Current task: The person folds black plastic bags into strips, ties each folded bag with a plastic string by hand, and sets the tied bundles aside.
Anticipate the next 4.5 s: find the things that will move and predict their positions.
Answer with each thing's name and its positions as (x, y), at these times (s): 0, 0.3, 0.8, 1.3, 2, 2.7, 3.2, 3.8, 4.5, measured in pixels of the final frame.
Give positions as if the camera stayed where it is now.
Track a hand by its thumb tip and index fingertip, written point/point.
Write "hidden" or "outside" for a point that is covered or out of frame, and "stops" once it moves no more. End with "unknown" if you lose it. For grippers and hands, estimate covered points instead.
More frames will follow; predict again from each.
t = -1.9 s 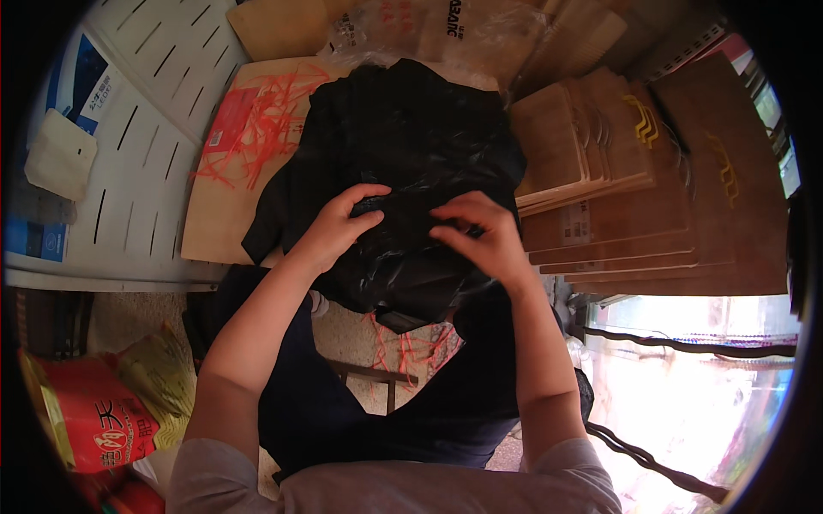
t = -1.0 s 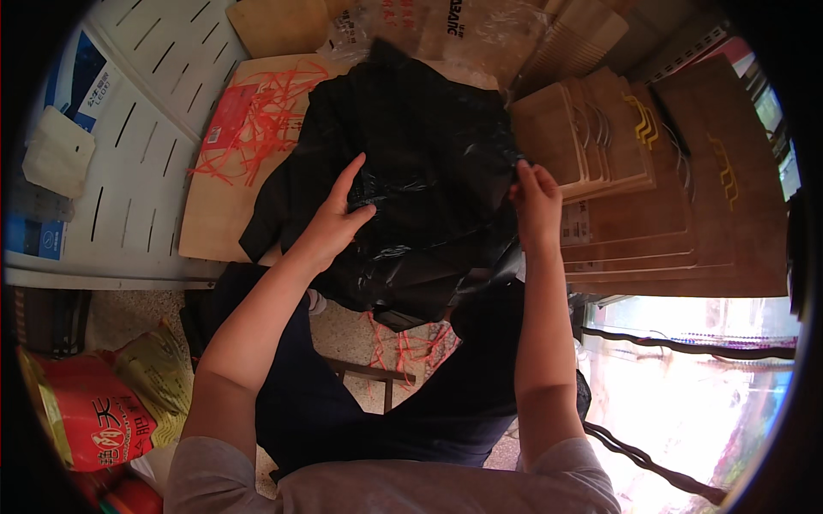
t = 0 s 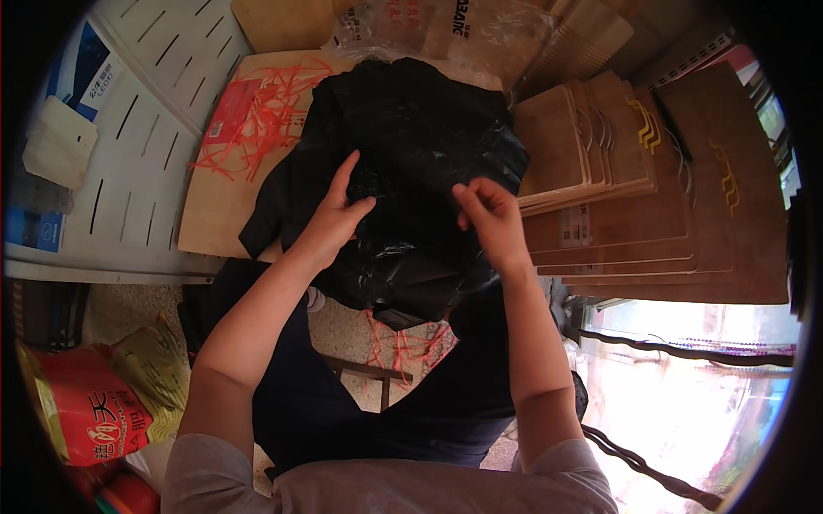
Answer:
right hand: (465, 189)/(471, 204) (539, 175)/(540, 171) (428, 212)/(435, 206) (438, 229)/(436, 211) (424, 214)/(438, 220) (419, 240)/(415, 228) (531, 164)/(529, 166) (419, 237)/(417, 227) (549, 163)/(545, 162)

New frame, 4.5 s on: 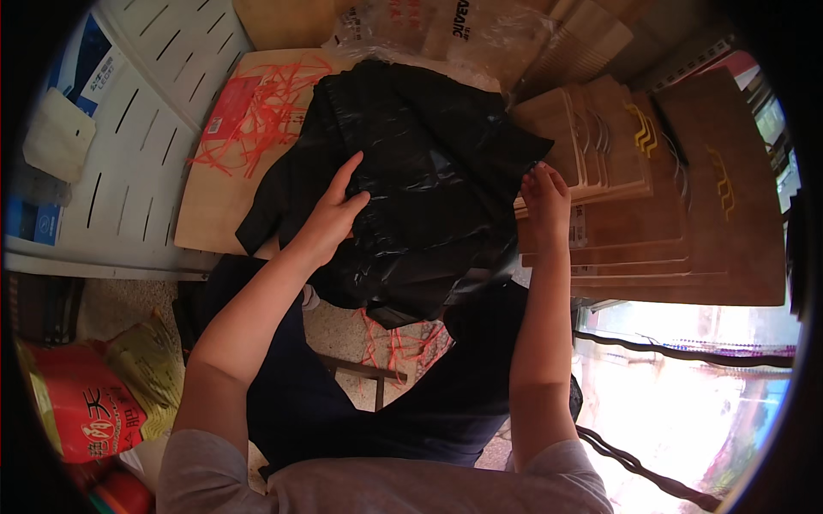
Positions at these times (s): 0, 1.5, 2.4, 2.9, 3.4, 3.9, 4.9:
bunch of black plastic bags: (431, 161) (423, 163) (437, 163) (427, 163) (429, 153) (423, 158) (400, 173)
left hand: (367, 196)/(362, 159) (367, 196)/(366, 162) (355, 201)/(361, 161) (349, 200)/(357, 161) (328, 182)/(335, 161) (364, 185)/(339, 139) (273, 156)/(265, 139)
right hand: (542, 163)/(538, 162) (407, 248)/(409, 227) (349, 237)/(359, 211) (500, 144)/(515, 153) (376, 197)/(375, 142) (392, 235)/(390, 207) (479, 187)/(481, 192)

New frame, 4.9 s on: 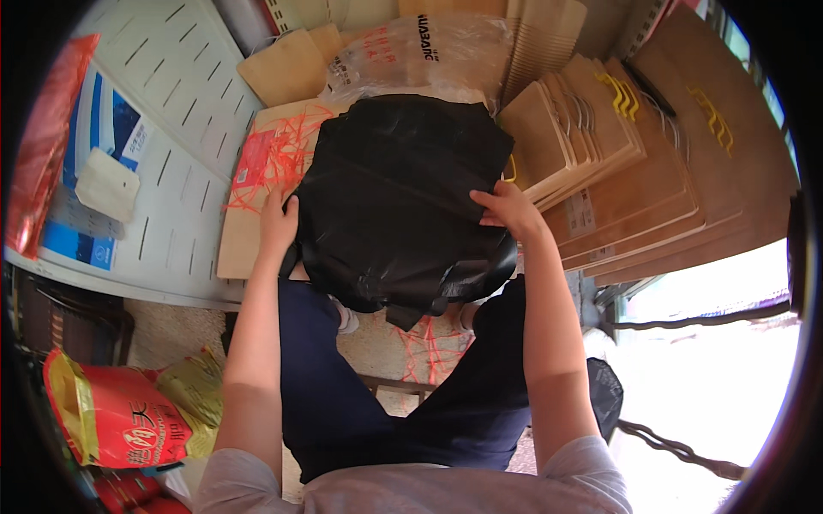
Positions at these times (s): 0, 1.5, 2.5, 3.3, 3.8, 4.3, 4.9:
bunch of black plastic bags: (401, 193) (383, 205) (380, 201) (376, 198) (387, 195) (404, 188) (398, 192)
left hand: (294, 195)/(285, 183) (276, 197)/(315, 201) (319, 214)/(322, 213) (305, 221)/(311, 197) (325, 228)/(323, 210) (361, 219)/(349, 216) (383, 251)/(377, 215)
right hand: (473, 191)/(479, 196) (437, 294)/(473, 255) (439, 275)/(426, 252) (422, 283)/(408, 266) (472, 260)/(474, 239) (491, 236)/(492, 223) (478, 240)/(480, 228)

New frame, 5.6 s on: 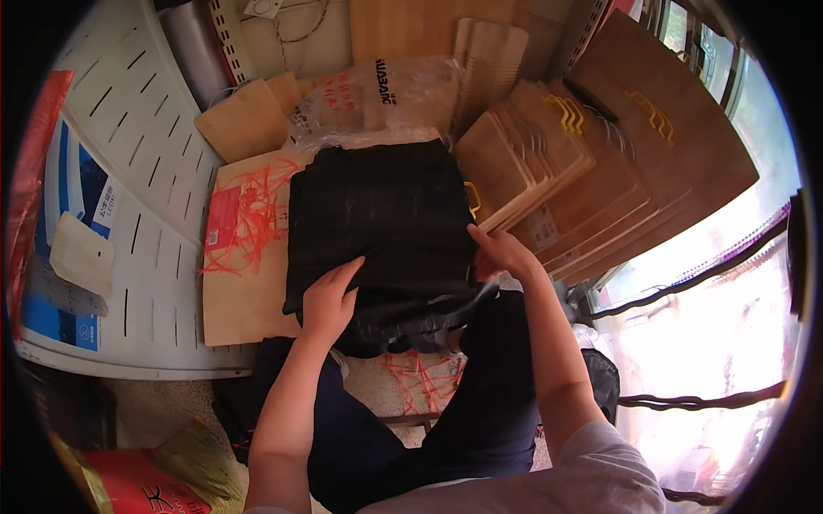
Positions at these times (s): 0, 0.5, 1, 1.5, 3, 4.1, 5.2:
bunch of black plastic bags: (382, 229) (383, 229) (379, 233) (383, 238) (375, 229) (380, 238) (475, 182)
left hand: (354, 290)/(363, 259) (361, 309)/(374, 277) (364, 309)/(367, 273) (364, 304)/(366, 260) (369, 247)/(345, 241) (252, 228)/(245, 224) (284, 191)/(296, 188)
right hand: (470, 226)/(477, 262) (443, 184)/(432, 188) (458, 273)/(432, 250) (446, 312)/(432, 260) (398, 253)/(394, 228) (420, 245)/(423, 237) (487, 186)/(468, 188)

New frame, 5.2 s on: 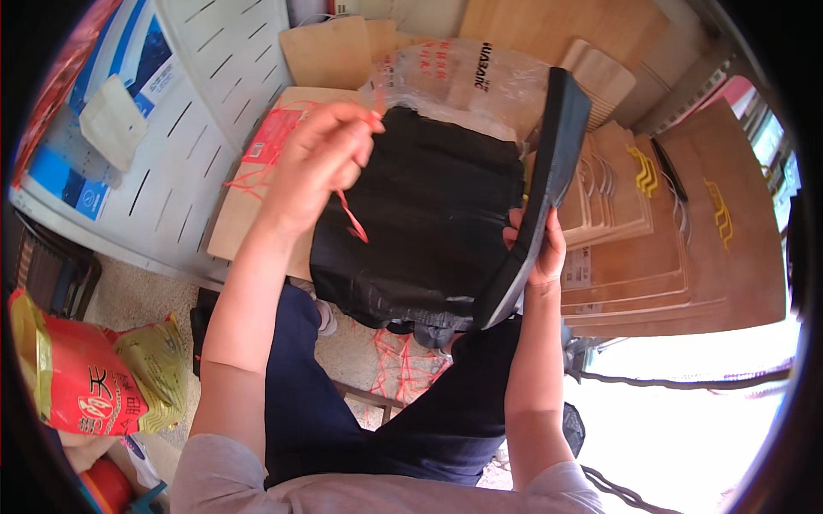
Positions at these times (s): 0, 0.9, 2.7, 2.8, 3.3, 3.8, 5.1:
bunch of black plastic bags: (543, 199) (407, 223) (404, 232) (396, 235) stops
red plastic string: (347, 206) (443, 209) (409, 220) (406, 215) (398, 216) (413, 194) (380, 229)
left hand: (351, 128)/(364, 130) (398, 208)/(394, 213) (399, 222)/(395, 229) (396, 223)/(398, 230) (385, 228)/(387, 228) (366, 205)/(367, 204) (381, 204)/(386, 213)
right hand: (549, 209)/(530, 203) (420, 217)/(413, 217) (422, 210)/(411, 214) (422, 215)/(412, 217) (417, 211)/(407, 213) (417, 215)/(408, 217) (387, 230)/(384, 226)

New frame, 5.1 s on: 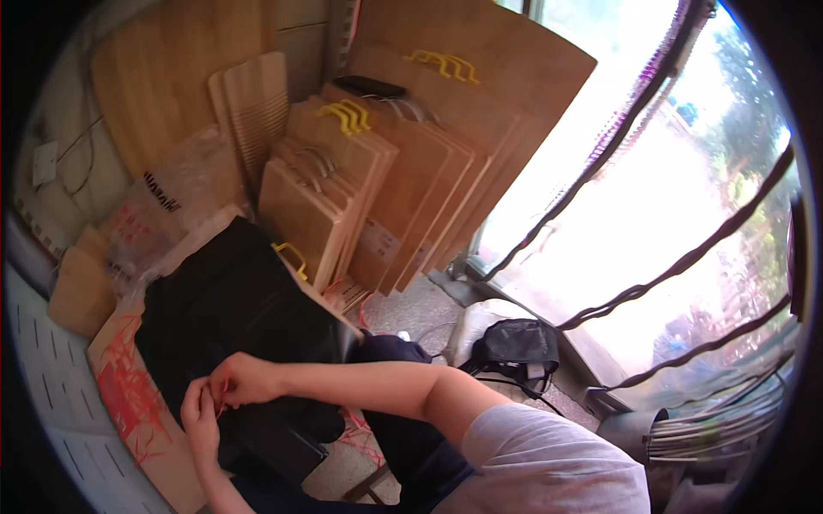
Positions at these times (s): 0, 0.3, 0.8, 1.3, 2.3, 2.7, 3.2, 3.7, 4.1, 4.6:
bunch of black plastic bags: (238, 405) (238, 405) (238, 405) (238, 405) (238, 405) (238, 405) (238, 405) (238, 405) (227, 394) outside
red plastic string: (221, 401) (222, 394) (224, 383) (214, 401) (212, 395) (213, 399) (218, 402) (223, 402) (222, 399) outside
left hand: (203, 384)/(213, 384) (208, 391)/(207, 382) (204, 398)/(204, 399) (218, 388)/(226, 385) (230, 397)/(223, 394) (227, 393)/(221, 389) (229, 404)/(224, 404) (224, 402)/(218, 402) (224, 400)/(214, 394) outside
right hand: (224, 398)/(219, 399) (219, 400)/(212, 388) (242, 372)/(246, 367) (235, 390)/(236, 393) (238, 386)/(234, 381) (232, 382)/(234, 385) (243, 387)/(234, 383) (249, 384)/(240, 367) (233, 378)/(239, 373) (232, 388)/(229, 398)

